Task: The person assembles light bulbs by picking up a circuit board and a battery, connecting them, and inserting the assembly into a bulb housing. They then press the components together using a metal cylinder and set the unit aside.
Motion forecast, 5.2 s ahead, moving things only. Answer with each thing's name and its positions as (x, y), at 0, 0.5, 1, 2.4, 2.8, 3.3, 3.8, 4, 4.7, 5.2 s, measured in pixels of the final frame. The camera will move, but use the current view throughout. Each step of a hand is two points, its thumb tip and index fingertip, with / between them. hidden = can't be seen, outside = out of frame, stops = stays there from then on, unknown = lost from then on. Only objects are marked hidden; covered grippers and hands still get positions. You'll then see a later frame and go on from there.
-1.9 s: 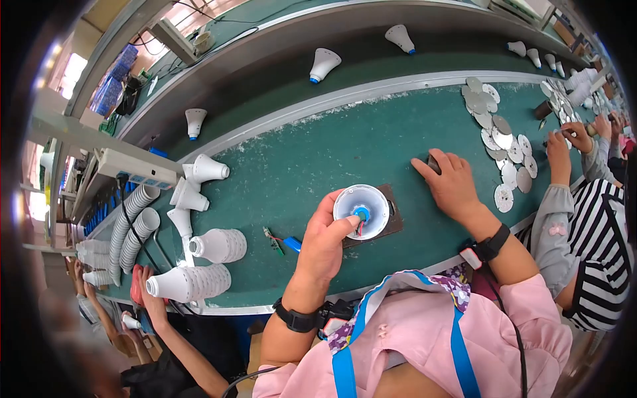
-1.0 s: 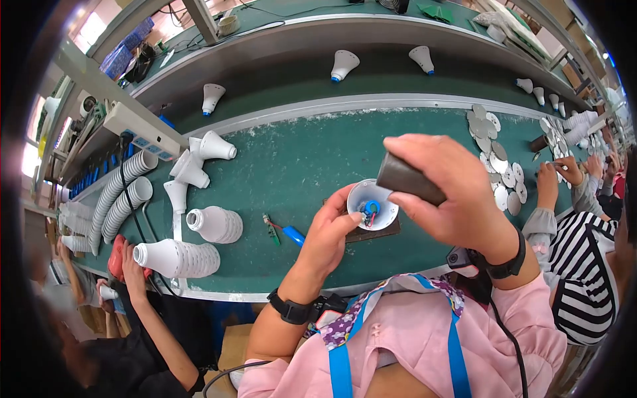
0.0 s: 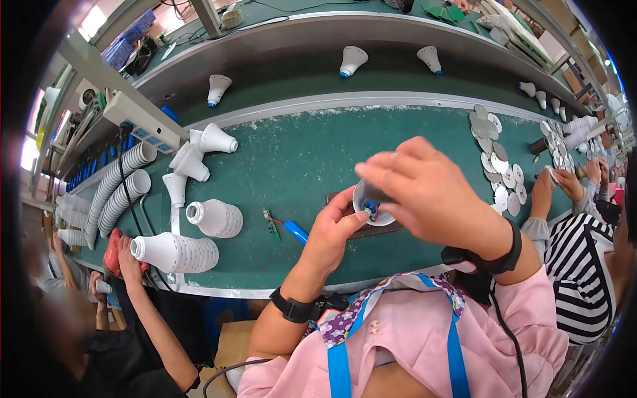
white bulb housing with blue battery inside: (372, 204) (374, 202) (374, 207) (471, 131) stops
dark metal cylinder: (376, 189) (432, 186) (442, 188) stops
green circuit board with blue battery: (286, 227) (296, 233) (295, 230) (310, 220) (350, 219) (390, 207) (397, 178) (402, 177) (412, 183) (388, 185)
white bulb housing: (218, 139) (218, 139) (218, 139) (218, 139) (218, 139) (211, 134) (303, 164) (324, 187) (301, 186) (301, 186)
bunch of blue batteries with circuit boards: (169, 114) (169, 114) (169, 114) (169, 114) (169, 114) (169, 114) (169, 114) (169, 114) (169, 114) (182, 104)
left hand: (365, 214)/(367, 185) (298, 229)/(291, 212) (305, 240)/(296, 220) (309, 206)/(304, 201) (327, 203)/(326, 195) (241, 134)/(215, 123) (301, 176)/(293, 147) (319, 193)/(317, 171) (216, 66)/(178, 66) (244, 80)/(243, 81)
right hand: (394, 204)/(371, 171) (429, 193)/(432, 162) (375, 223)/(377, 176) (416, 180)/(417, 155) (359, 217)/(349, 215) (400, 201)/(390, 209) (416, 185)/(405, 190) (423, 183)/(411, 188) (419, 174)/(412, 181) (397, 183)/(395, 187)

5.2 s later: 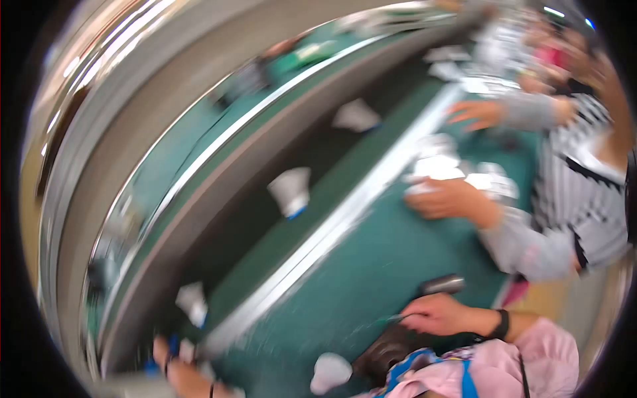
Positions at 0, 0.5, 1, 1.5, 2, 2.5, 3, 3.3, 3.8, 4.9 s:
green circuit board with blue battery: (398, 318) (433, 311) (480, 266) (475, 266) (487, 259) (479, 264) (464, 314) (422, 360) (451, 365) (454, 372)
white bulb housing: (330, 372) (330, 372) (330, 372) (330, 372) (330, 372) (338, 364) (360, 363) (393, 369) (410, 372) (416, 374)
bunch of blue batteries with circuit boards: (171, 347) (195, 304) (476, 83) (521, 102) hidden hidden hidden hidden hidden hidden
left hand: (196, 285)/(195, 282) (192, 272)/(198, 265) (465, 78)/(460, 77) (503, 98)/(496, 94) (305, 298)/(284, 284) (360, 375)/(323, 354) (374, 380)/(346, 360) (401, 383)/(372, 368) (415, 386)/(395, 374) (420, 387)/(402, 374)
right hand: (408, 322)/(407, 321) (445, 313)/(437, 313) (489, 261)/(478, 270) (483, 260)/(475, 271) (487, 249)/(480, 258) (479, 248)/(472, 256) (468, 306)/(458, 311) (423, 362)/(418, 360) (422, 369)/(417, 375) (431, 373)/(419, 379)

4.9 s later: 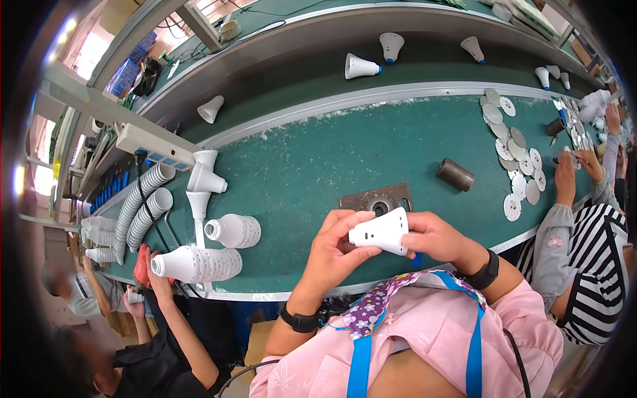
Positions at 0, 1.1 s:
green circuit board with blue battery: (415, 257) (401, 196)
white bulb housing: (382, 232) (366, 201)
left hand: (374, 252)/(371, 216) (335, 210)/(342, 198)
right hand: (397, 234)/(381, 237) (407, 214)/(410, 207)

